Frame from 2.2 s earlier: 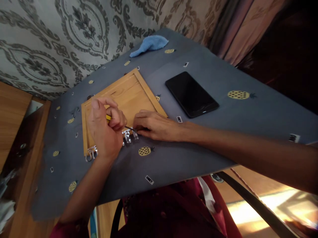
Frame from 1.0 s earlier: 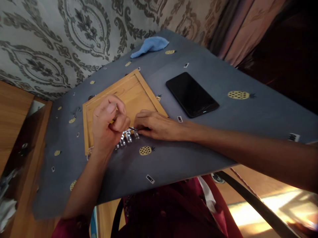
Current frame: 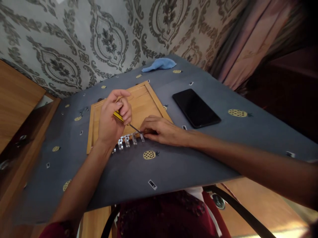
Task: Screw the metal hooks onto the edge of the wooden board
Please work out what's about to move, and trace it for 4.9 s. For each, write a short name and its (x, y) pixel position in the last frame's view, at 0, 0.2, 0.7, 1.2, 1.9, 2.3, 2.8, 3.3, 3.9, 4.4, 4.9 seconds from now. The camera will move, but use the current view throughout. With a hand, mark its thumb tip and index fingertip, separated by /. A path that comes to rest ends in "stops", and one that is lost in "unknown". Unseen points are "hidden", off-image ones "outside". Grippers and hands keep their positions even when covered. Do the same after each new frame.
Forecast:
yellow-handled screwdriver: (124, 120) (126, 122) (130, 126) (126, 127) (124, 126) (127, 121) (137, 115) (138, 115) (141, 112) (141, 117) (146, 114)
left hand: (125, 102)/(128, 97) (125, 96)/(131, 100) (132, 98)/(138, 111) (119, 94)/(130, 102) (115, 94)/(124, 104) (111, 89)/(123, 101) (130, 84)/(136, 100) (134, 88)/(140, 101) (138, 83)/(144, 98) (134, 82)/(143, 98) (143, 82)/(150, 103)

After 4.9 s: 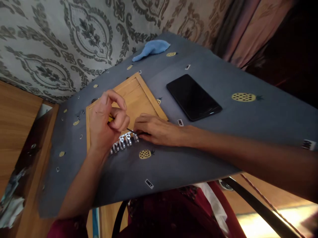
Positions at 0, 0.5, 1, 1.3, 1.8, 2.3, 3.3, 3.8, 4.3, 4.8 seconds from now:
left hand: (108, 90)/(124, 110) (99, 90)/(114, 105) (109, 87)/(122, 109) (110, 93)/(122, 118) (94, 89)/(120, 114) (110, 89)/(126, 123) (92, 90)/(117, 123) (93, 94)/(112, 99) (107, 95)/(118, 104) (111, 94)/(127, 108)

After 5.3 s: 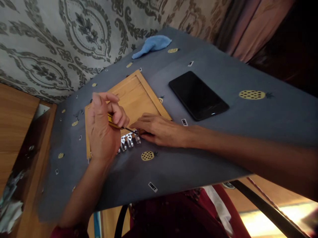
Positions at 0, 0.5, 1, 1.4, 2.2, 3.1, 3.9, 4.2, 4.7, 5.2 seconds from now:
yellow-handled screwdriver: (120, 124) (123, 128) (123, 126) (111, 127) (116, 128) (117, 131) stops
left hand: (100, 86)/(120, 103) (110, 92)/(125, 112) (106, 97)/(123, 120) (85, 92)/(104, 112) (98, 97)/(113, 118) (94, 103)/(112, 122) (88, 100)/(109, 118) (85, 101)/(109, 119) (87, 103)/(110, 120) (84, 105)/(109, 120)

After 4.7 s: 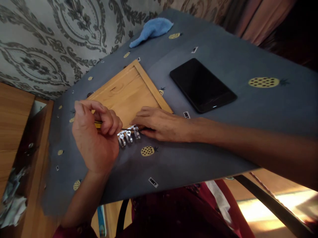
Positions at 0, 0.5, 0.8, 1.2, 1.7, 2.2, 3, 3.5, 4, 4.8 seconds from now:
yellow-handled screwdriver: (111, 127) (110, 127) (110, 128) (104, 131) (104, 135) hidden hidden (89, 122) (100, 123) (44, 141)
left hand: (76, 95)/(103, 114) (72, 97)/(101, 113) (80, 94)/(104, 115) (76, 100)/(107, 120) (82, 96)/(104, 113) (92, 94)/(115, 119) (108, 103)/(127, 122) (70, 86)/(92, 108) (91, 84)/(104, 108) (21, 117)/(36, 128)
right hand: (141, 130)/(135, 131) (141, 131)/(134, 131) (142, 131)/(134, 131) (141, 132)/(133, 131) (140, 132)/(132, 133) (140, 132)/(134, 133) (140, 131)/(133, 132) (140, 129)/(130, 129) (139, 129)/(129, 128) (146, 101)/(143, 97)

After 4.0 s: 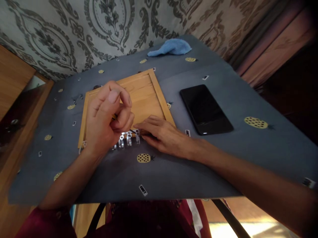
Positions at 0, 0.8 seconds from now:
yellow-handled screwdriver: (122, 123) (52, 125)
left hand: (126, 85)/(129, 110) (36, 94)/(47, 109)
right hand: (142, 134)/(133, 131) (156, 110)/(153, 105)

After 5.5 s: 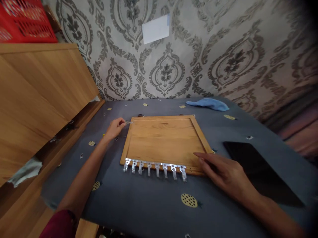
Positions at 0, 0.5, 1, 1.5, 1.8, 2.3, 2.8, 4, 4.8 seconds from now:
silver metal hook: (129, 122) (140, 133) (144, 139) (146, 140) (149, 142) (150, 140) (150, 140) (180, 161) (197, 169)
left hand: (127, 124)/(125, 121) (138, 133)/(137, 130) (142, 135)/(141, 133) (142, 138)/(142, 139) (147, 140)/(147, 141) (147, 142)/(147, 141) (147, 142)/(146, 141) (175, 156)/(176, 158) (187, 165)/(188, 161)
right hand: (201, 159)/(194, 156) (202, 161)/(193, 157) (202, 160)/(193, 157) (203, 161)/(193, 156) (203, 161)/(194, 156) (202, 161)/(193, 156) (203, 162)/(193, 156) (189, 173)/(181, 163) (198, 181)/(198, 186)

